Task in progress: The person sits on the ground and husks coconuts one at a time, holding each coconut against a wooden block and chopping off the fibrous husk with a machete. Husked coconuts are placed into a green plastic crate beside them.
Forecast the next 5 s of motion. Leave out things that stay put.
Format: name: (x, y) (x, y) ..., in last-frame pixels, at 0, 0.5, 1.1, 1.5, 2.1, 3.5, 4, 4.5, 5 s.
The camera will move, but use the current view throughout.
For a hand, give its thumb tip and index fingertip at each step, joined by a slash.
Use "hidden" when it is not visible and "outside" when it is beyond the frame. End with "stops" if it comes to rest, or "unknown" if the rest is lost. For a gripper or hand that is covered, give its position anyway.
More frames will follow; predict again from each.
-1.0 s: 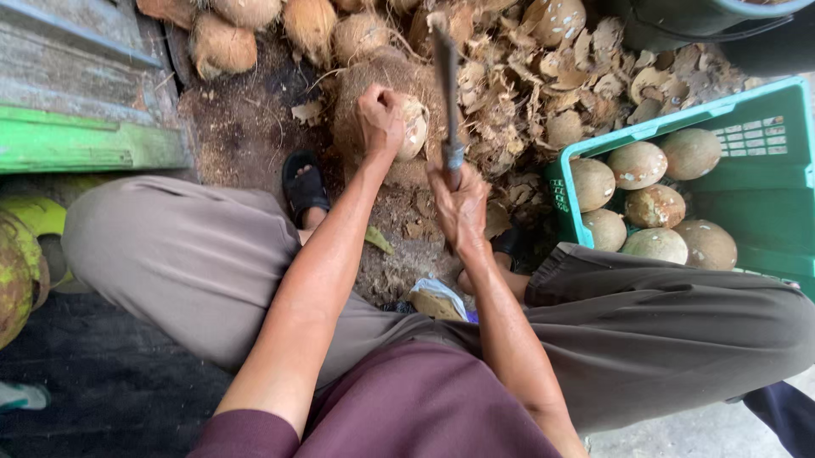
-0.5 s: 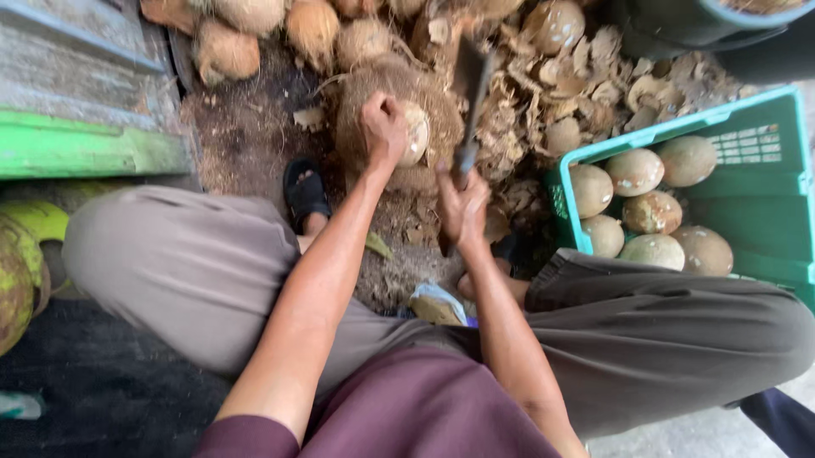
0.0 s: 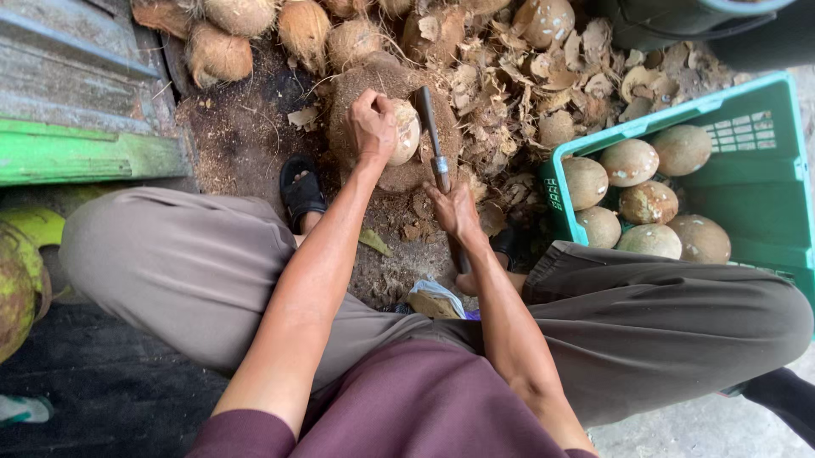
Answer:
machete with wooden handle: (437, 154) (435, 151) (446, 141) (450, 138) (433, 153) (432, 150) (436, 159) (434, 164) (429, 162)
left hand: (379, 95)/(384, 112) (378, 94)/(383, 112) (382, 98)/(382, 116) (381, 98)/(387, 112) (381, 96)/(383, 114) (381, 96)/(386, 105) (385, 110)/(388, 118) (370, 117)/(377, 119) (364, 122)/(373, 120)

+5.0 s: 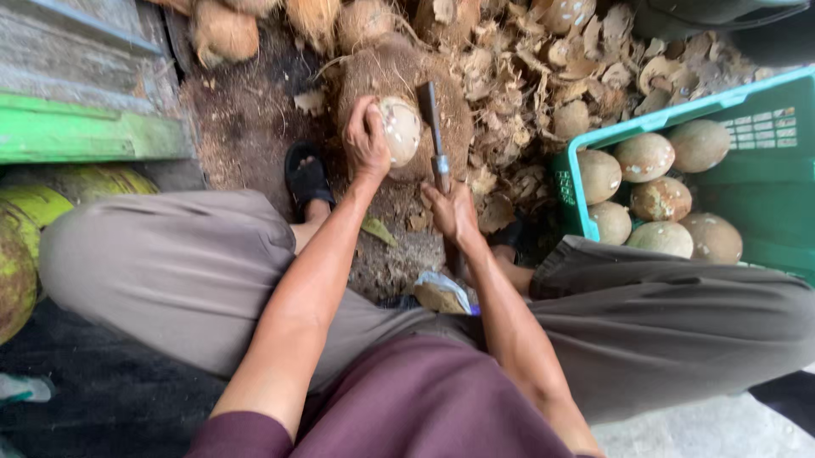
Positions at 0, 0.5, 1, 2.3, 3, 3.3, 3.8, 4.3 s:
pale partly shelled coconut: (395, 131) (395, 135) (390, 132) (397, 121) (401, 111) (397, 118) (389, 103) (401, 100)
machete with wooden handle: (438, 154) (450, 152) (433, 147) (481, 128) (442, 142) (443, 147) (425, 135) (488, 112)
left hand: (373, 110)/(382, 108) (372, 113)/(376, 104) (366, 110)/(373, 102) (366, 96)/(372, 108) (367, 88)/(377, 107) (412, 100)/(365, 102) (415, 109)/(356, 80) (413, 136)/(394, 66)
right hand: (424, 186)/(434, 199) (436, 179)/(446, 195) (424, 183)/(431, 197) (449, 163)/(455, 181) (435, 176)/(444, 189) (427, 178)/(438, 194) (410, 164)/(419, 169) (466, 138)/(477, 148)

